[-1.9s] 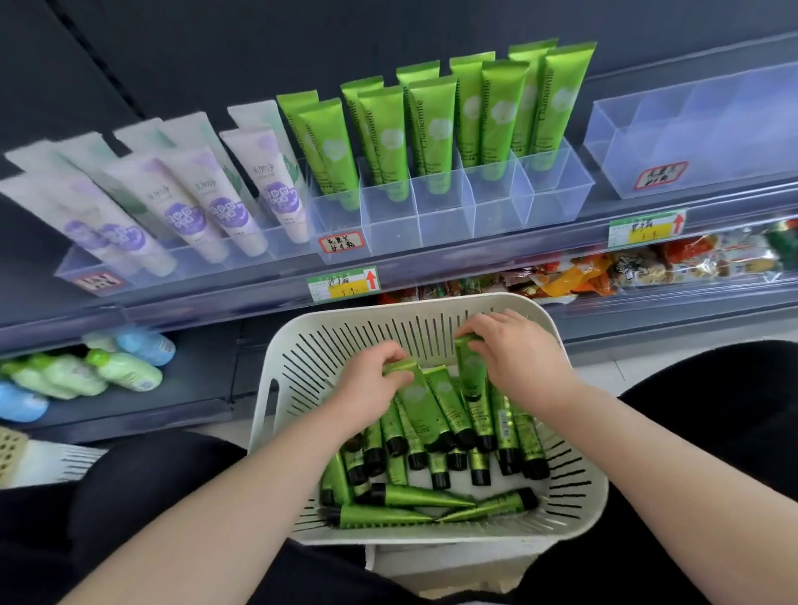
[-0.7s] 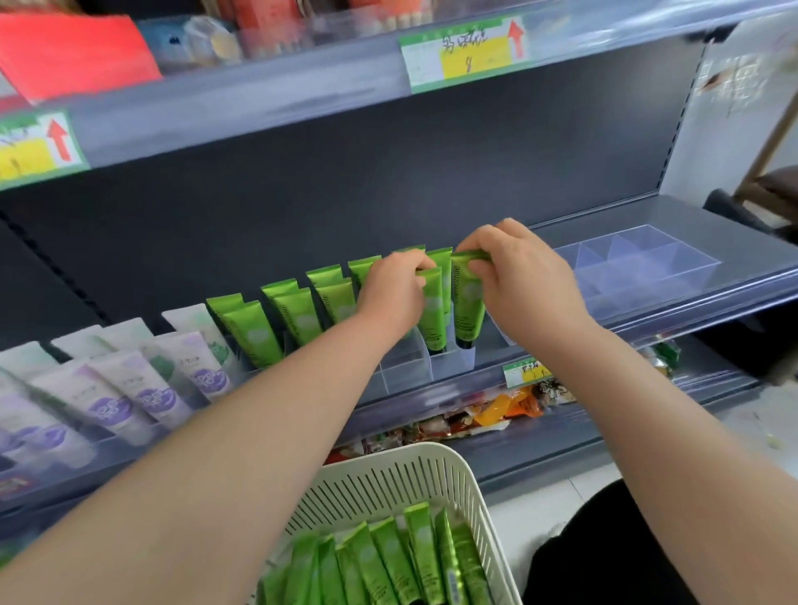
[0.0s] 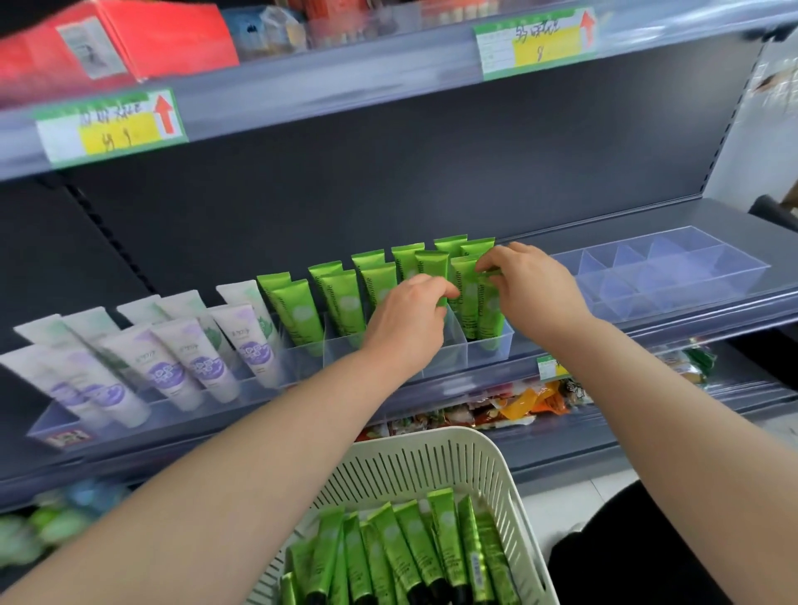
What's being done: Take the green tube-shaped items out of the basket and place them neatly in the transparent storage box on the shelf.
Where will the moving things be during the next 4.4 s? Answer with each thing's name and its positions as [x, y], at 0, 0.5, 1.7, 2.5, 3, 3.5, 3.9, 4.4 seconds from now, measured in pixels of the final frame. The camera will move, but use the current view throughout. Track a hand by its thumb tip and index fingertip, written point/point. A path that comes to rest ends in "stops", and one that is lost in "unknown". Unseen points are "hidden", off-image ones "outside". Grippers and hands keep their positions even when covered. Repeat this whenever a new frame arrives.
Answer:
green tube with black cap: hidden [418, 551] [418, 551] [418, 551] [395, 569] [407, 565] [392, 536] [397, 317]
green tube with black cap: hidden [446, 526] [446, 526] [416, 537] [444, 538] [437, 532] [426, 488] [458, 370]
left hand: [441, 303]/[455, 287] [377, 397]/[395, 382] [333, 539]/[346, 514] [336, 534]/[343, 514] [376, 540]/[357, 507] [402, 552]/[404, 544] [387, 509]/[387, 491] [379, 301]/[381, 280]
right hand: [500, 279]/[480, 263] [452, 389]/[421, 371] [430, 551]/[413, 521] [391, 522]/[403, 492] [421, 520]/[414, 498] [421, 497]/[409, 484] [419, 469]/[405, 454] [471, 341]/[442, 319]

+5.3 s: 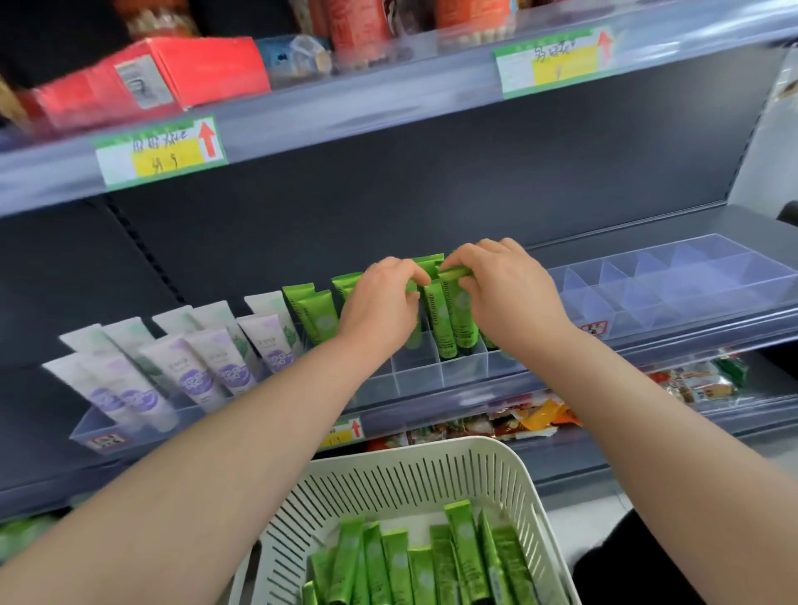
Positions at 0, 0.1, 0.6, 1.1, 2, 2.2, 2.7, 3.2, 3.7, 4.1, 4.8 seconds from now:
green tube with black cap: [460, 308] [458, 309] [462, 330] stops
green tube with black cap: hidden hidden hidden [376, 574] [376, 574] [376, 574] [383, 547] [381, 516] [367, 332] [406, 311] [394, 329]
green tube with black cap: hidden hidden hidden [450, 556] [450, 556] [443, 574] [436, 564] [427, 530] [451, 375] [464, 361] [410, 312]
left hand: [409, 288]/[427, 277] [401, 300]/[421, 291] [380, 337]/[401, 315] [360, 436]/[378, 417] [355, 553]/[367, 527] [338, 552]/[351, 532] [367, 562]/[354, 528] [386, 523]/[378, 521] [361, 314]/[357, 296] [395, 287]/[396, 267] [356, 327]/[374, 299]
right hand: [470, 273]/[446, 256] [469, 275]/[444, 255] [477, 305]/[441, 274] [435, 449]/[402, 426] [454, 562]/[439, 497] [434, 570]/[439, 532] [417, 532]/[415, 523] [416, 500]/[407, 494] [448, 341]/[437, 331] [464, 321]/[454, 311] [410, 272]/[404, 261]

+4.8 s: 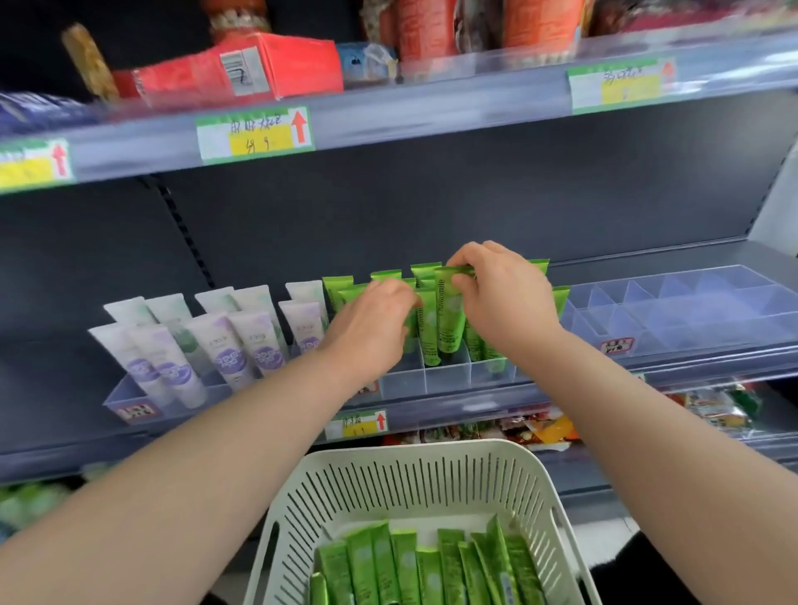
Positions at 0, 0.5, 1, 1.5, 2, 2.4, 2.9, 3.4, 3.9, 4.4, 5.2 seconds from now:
green tube with black cap: [451, 309] [446, 338] stops
green tube with black cap: outside outside outside outside outside outside outside outside outside [387, 519] [389, 325]
green tube with black cap: hidden hidden outside outside outside outside [475, 549] [476, 567] [469, 566] [452, 525] [453, 387]
left hand: [398, 319]/[417, 295] [383, 356]/[408, 337] [378, 465]/[393, 445] [358, 559]/[369, 530] [362, 552]/[372, 529] [355, 562]/[366, 537] outside outside outside [392, 501]/[388, 499] [388, 299]/[385, 283]
right hand: [459, 269]/[453, 259] [448, 303]/[439, 289] [459, 459]/[439, 443] [462, 546]/[432, 522] [435, 568]/[425, 540] [423, 563]/[417, 537] [468, 523]/[458, 511] [466, 541]/[455, 535] [463, 538]/[451, 533] [446, 497]/[433, 490] [450, 349]/[435, 343]

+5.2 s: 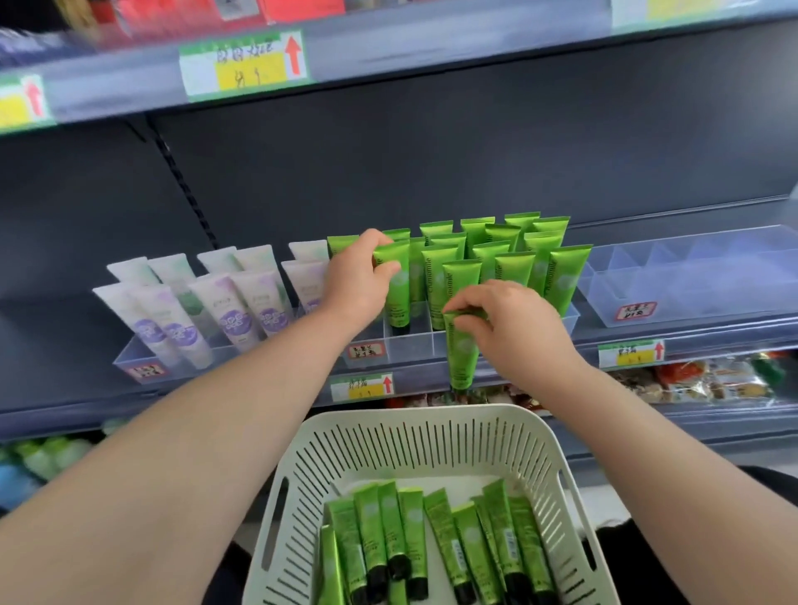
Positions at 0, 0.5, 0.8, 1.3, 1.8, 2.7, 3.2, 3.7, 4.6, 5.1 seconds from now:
green tube with black cap: [461, 351] [441, 331] [413, 285] [403, 306] [400, 317] stops
green tube with black cap: hidden hidden hidden [403, 537] [403, 537] [403, 537] [403, 537] [403, 537] [416, 549] [428, 581]
green tube with black cap: hidden hidden hidden [443, 527] [443, 527] [443, 527] [443, 527] [436, 547] [453, 540] [460, 526]
left hand: [394, 259]/[391, 242] [377, 262]/[380, 241] [358, 321]/[371, 292] [360, 341]/[374, 314] [361, 402]/[375, 381] [339, 518]/[363, 488] [345, 527]/[369, 493] [350, 526]/[377, 492] [386, 513]/[403, 486] [420, 539]/[414, 521]
right hand: [458, 311]/[443, 305] [440, 283]/[425, 275] [413, 237]/[403, 227] [405, 265]/[389, 258] [419, 347]/[400, 339] [425, 555]/[384, 523] [449, 553]/[420, 557] [439, 516]/[412, 480] [456, 505]/[445, 493] [463, 489]/[451, 482]

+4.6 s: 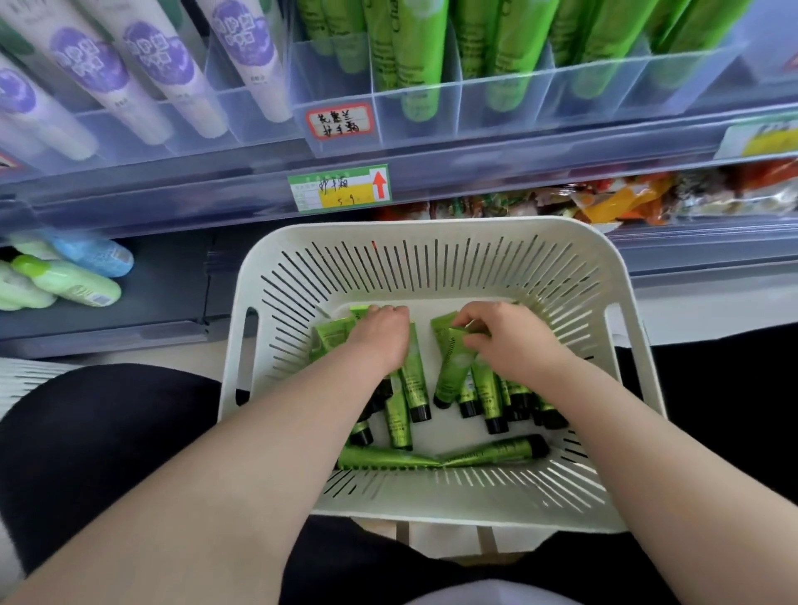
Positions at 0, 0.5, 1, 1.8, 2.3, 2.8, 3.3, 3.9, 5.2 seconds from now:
green tube with black cap: [414, 372] [427, 400] [420, 368] outside outside outside stops
green tube with black cap: [455, 364] [466, 354] [474, 335] [447, 62] [427, 49] outside [358, 34] outside outside
transparent divided storage box: [505, 95] [505, 95] [505, 95] [505, 95] [505, 95] [505, 95] [505, 95] [507, 92] [501, 15]
left hand: [381, 338]/[399, 310] [419, 362]/[412, 345] [417, 326]/[427, 318] outside outside [162, 34]/outside [209, 50]/[249, 8] [407, 185]/[409, 71] [469, 102]/outside
right hand: [464, 335]/[451, 322] [478, 321]/[462, 312] [484, 306]/[463, 300] outside outside outside outside [550, 138]/[566, 36] [530, 56]/outside

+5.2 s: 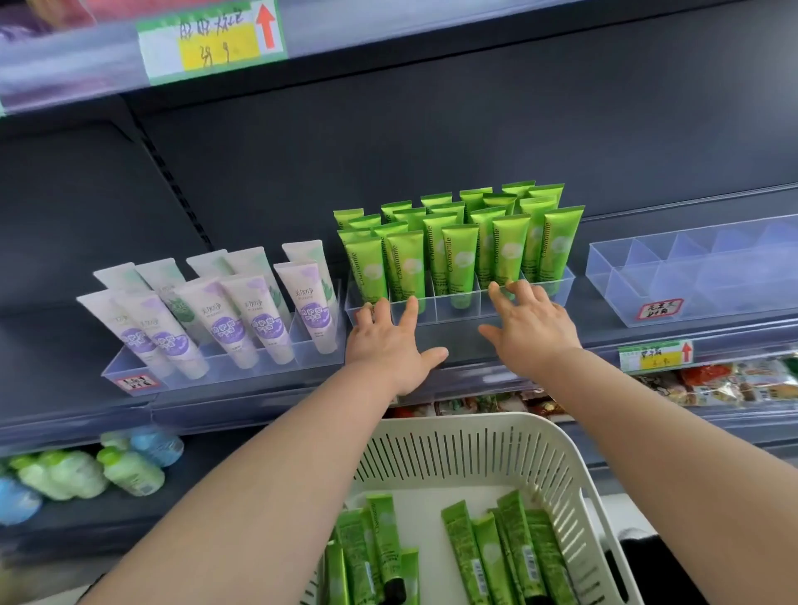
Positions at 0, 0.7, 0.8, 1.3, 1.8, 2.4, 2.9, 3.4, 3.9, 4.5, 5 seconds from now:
transparent divided storage box: [459, 299] [454, 273] stops
transparent divided storage box: [704, 272] [704, 272] [704, 272] [704, 272] [705, 279] [611, 298] [506, 309] [466, 318] stops
left hand: [445, 343]/[411, 291] [440, 312]/[410, 264] [439, 310]/[409, 263] [451, 322]/[434, 277] [435, 325]/[445, 277] [499, 335]/[518, 306] [422, 342]/[419, 334] [389, 369]/[396, 339] [378, 525]/[399, 502] [369, 526]/[383, 501] [369, 523]/[378, 491]
right hand: [478, 319]/[493, 275] [472, 286]/[485, 251] [471, 286]/[485, 250] [523, 302]/[540, 262] [555, 323]/[559, 285] [601, 345]/[598, 285] [494, 354]/[480, 312] [427, 365]/[437, 322] [475, 500]/[454, 472] [454, 563]/[447, 523] [436, 553]/[433, 501]

